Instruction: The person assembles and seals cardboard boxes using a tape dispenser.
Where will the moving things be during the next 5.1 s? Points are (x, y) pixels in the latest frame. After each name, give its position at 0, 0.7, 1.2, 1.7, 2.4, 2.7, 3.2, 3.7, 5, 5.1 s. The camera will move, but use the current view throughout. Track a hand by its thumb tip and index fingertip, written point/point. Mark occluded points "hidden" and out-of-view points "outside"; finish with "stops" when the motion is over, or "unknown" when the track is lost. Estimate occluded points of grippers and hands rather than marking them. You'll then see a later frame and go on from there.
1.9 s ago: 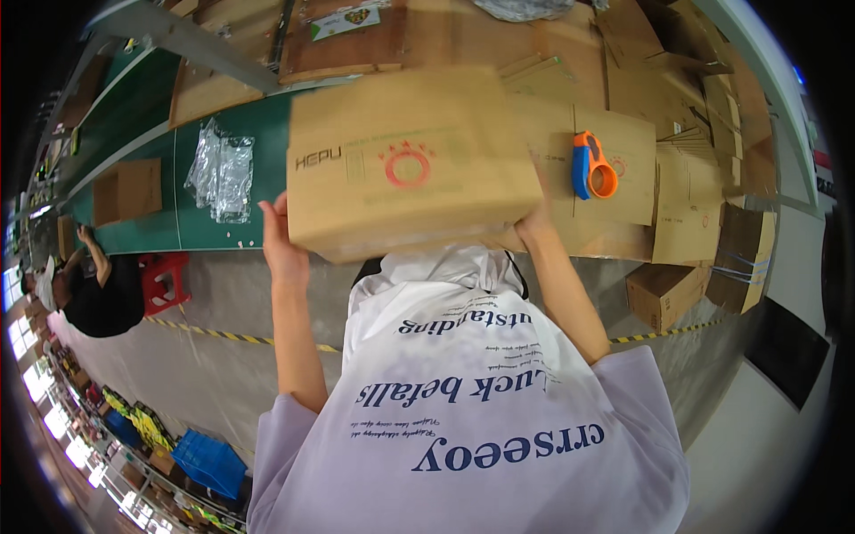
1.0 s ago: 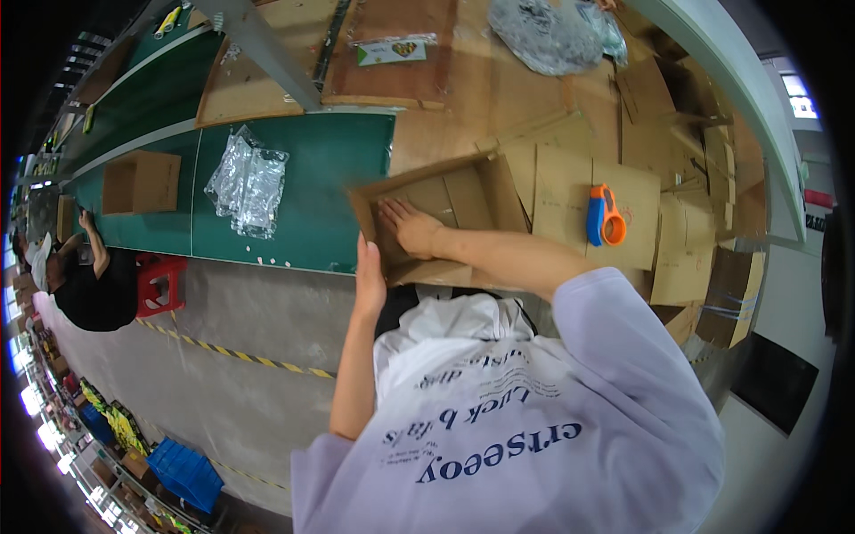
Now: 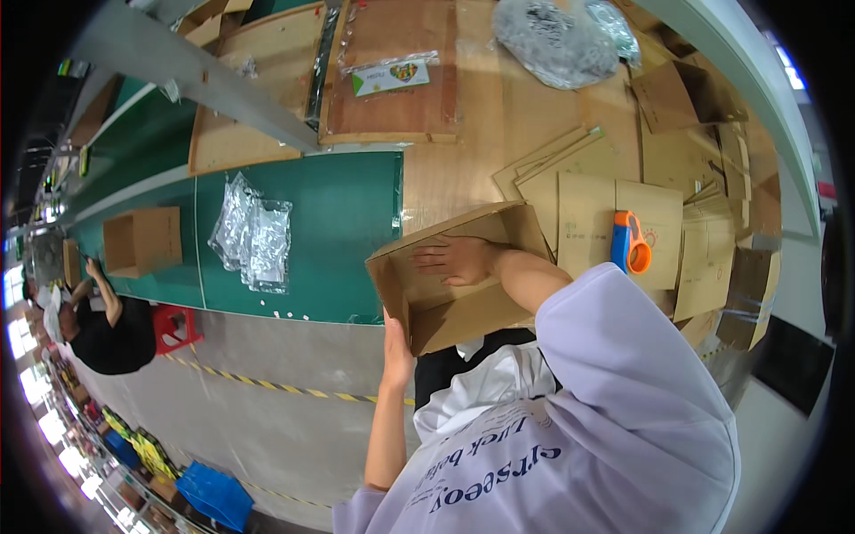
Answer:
brown cardboard box: (457, 274) (451, 271) (414, 239) (405, 46) (391, 11) (381, 14) stops
brown cardboard box: (617, 230) (617, 230) (617, 230) (617, 230) (617, 230) (617, 230) (617, 230) (611, 235) (490, 287) (490, 283)
orange and blue tape dispenser: (631, 244) (631, 244) (631, 244) (631, 244) (631, 244) (631, 244) (623, 235) (611, 274) (625, 262) (624, 266)
left hand: (387, 318)/(393, 298) (390, 314)/(383, 292) (361, 304)/(376, 294) (353, 91)/(375, 83) (388, 30)/(400, 33) (442, 143)/(434, 163) (476, 276)/(473, 282) (526, 273)/(521, 276) (271, 312)/(271, 301) (273, 311)/(274, 299)
right hand: (447, 283)/(417, 269) (466, 276)/(437, 264) (508, 296)/(501, 280) (545, 343)/(546, 340) (498, 389)/(496, 387) (513, 367)/(511, 366) (610, 246)/(620, 245) (599, 287)/(605, 286) (617, 270)/(629, 263) (607, 269)/(618, 254)

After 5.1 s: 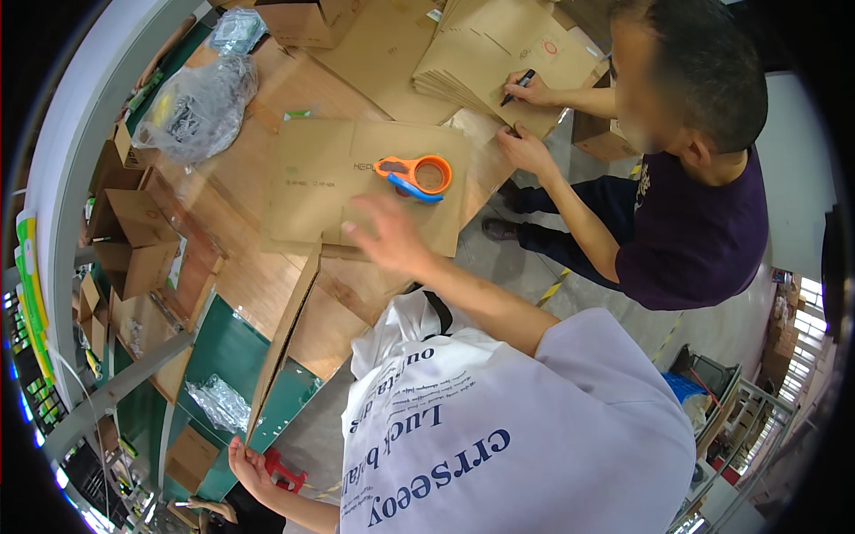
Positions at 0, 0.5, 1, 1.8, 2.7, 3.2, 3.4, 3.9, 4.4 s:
brown cardboard box: (283, 342) (280, 356) (293, 370) (315, 355) (289, 364) (293, 358) (291, 350) (302, 355) (308, 330)
left hand: (240, 444)/(236, 438) (244, 432)/(243, 430) (266, 435)/(263, 447) (284, 412)/(278, 413) (272, 418)/(271, 421) (311, 381)/(301, 386) (305, 392)/(296, 388) (325, 431)/(308, 406) (307, 394)/(286, 391)
right hand: (350, 231)/(357, 202) (284, 312)/(273, 270) (340, 322)/(304, 289) (338, 302)/(314, 266) (321, 318)/(318, 294) (306, 346)/(325, 316) (308, 332)/(309, 288) (334, 312)/(311, 288) (342, 291)/(330, 262)

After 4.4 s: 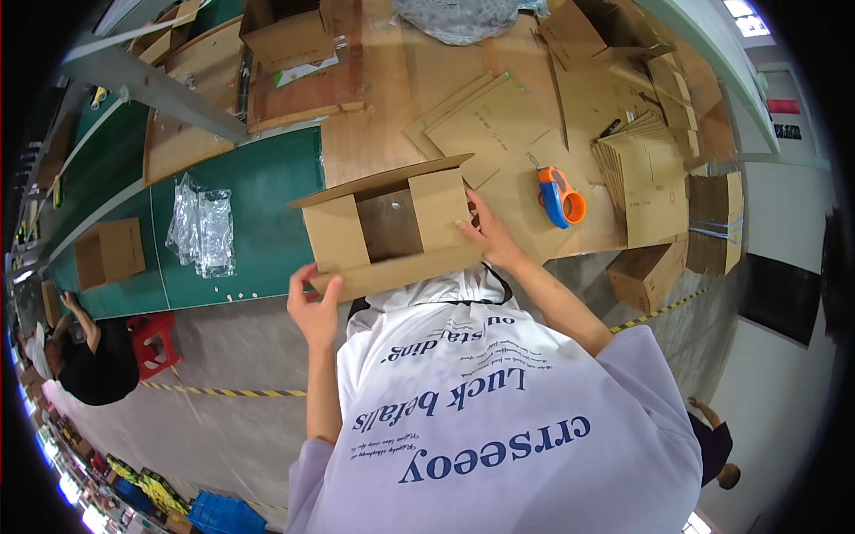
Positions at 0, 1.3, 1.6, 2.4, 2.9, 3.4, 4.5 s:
orange and blue tape dispenser: (560, 198) (560, 198) (560, 198) (560, 198) (555, 193) (373, 229) (364, 246)
left hand: (345, 281)/(317, 262) (326, 252)/(310, 225) (327, 249)/(316, 224) (325, 240)/(294, 211) (324, 246)/(310, 215) (340, 240)/(306, 210) (294, 245)/(323, 250)
right hand: (461, 223)/(466, 195) (450, 212)/(464, 178) (450, 216)/(463, 179) (439, 206)/(445, 185) (537, 201)/(551, 209) (401, 244)/(393, 235) (393, 259)/(378, 248)

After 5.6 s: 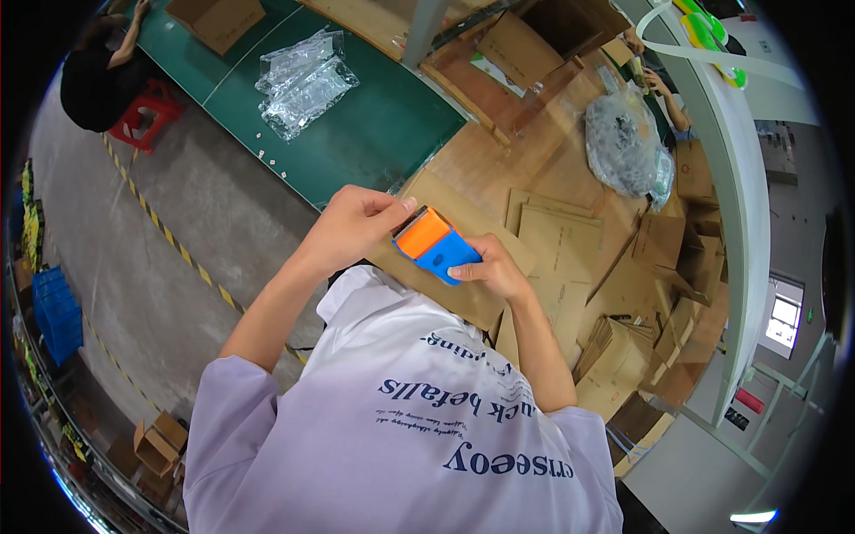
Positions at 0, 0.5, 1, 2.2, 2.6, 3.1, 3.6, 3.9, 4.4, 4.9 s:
orange and blue tape dispenser: (437, 246) (432, 242) (467, 265) (494, 270) (495, 273) (496, 271) (496, 272) (488, 271) stops
left hand: (409, 203)/(407, 220) (403, 203)/(400, 213) (357, 170)/(350, 178) (391, 183)/(385, 192) (409, 191)/(405, 200) (424, 195)/(419, 204) (399, 193)/(392, 201) (394, 191)/(385, 200) (391, 195)/(386, 204) (394, 206)/(371, 198)
right hand: (449, 275)/(441, 256) (446, 270)/(443, 259) (476, 280)/(478, 278) (507, 286)/(514, 289) (506, 290)/(505, 289) (504, 286)/(502, 289) (509, 284)/(523, 297) (499, 281)/(511, 292) (494, 282)/(508, 292) (494, 279)/(502, 282)

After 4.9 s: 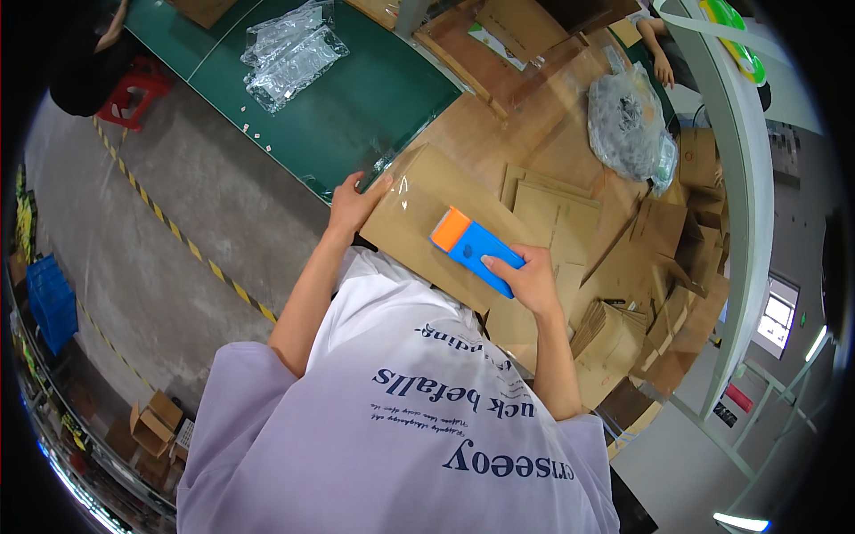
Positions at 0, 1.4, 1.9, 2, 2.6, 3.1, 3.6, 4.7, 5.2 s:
brown cardboard box: (441, 227) (462, 240) (475, 245) (472, 243) (467, 238) (466, 243) (441, 231) (445, 220) (447, 220)
orange and blue tape dispenser: (476, 250) (548, 306) (554, 314) (553, 314) (539, 287) (552, 282) (556, 290) stops
left hand: (383, 179)/(359, 170) (366, 220)/(411, 155) (381, 233)/(407, 151) (365, 219)/(414, 152) (368, 228)/(408, 159) (381, 228)/(402, 156) (389, 177)/(399, 188) (384, 175)/(385, 159) (389, 183)/(380, 166)
right hand: (486, 259)/(494, 262) (561, 321)/(559, 320) (561, 324)/(558, 325) (563, 323)/(560, 326) (529, 286)/(539, 299) (543, 286)/(551, 293) (519, 231)/(489, 222) (383, 193)/(393, 167) (377, 193)/(397, 165)

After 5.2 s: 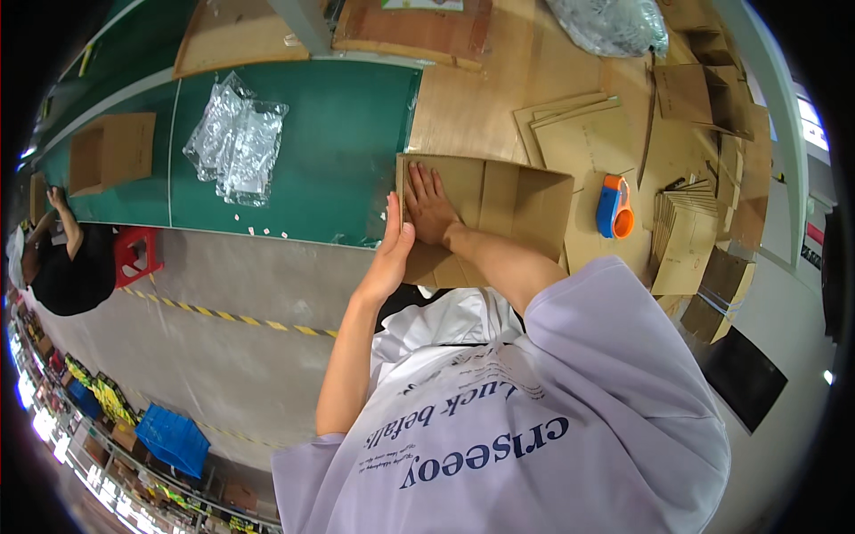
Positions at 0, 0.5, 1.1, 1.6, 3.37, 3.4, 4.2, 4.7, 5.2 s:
brown cardboard box: (484, 220) (480, 224) (477, 215) (481, 217) (551, 210) (551, 210) (543, 190) (532, 43) (471, 43)
left hand: (410, 219)/(392, 197) (405, 235)/(393, 205) (395, 223)/(397, 202) (375, 206)/(402, 191) (315, 183)/(334, 169) (308, 185)/(326, 171) (374, 160)/(376, 156) (329, 22)/(326, 28) (293, 75)/(292, 86)
right hand: (405, 211)/(406, 175) (434, 230)/(410, 205) (456, 223)/(431, 204) (458, 222)/(439, 203) (495, 262)/(492, 249) (470, 271)/(467, 253) (569, 235)/(571, 230) (590, 237)/(591, 233) (587, 213)/(599, 210)

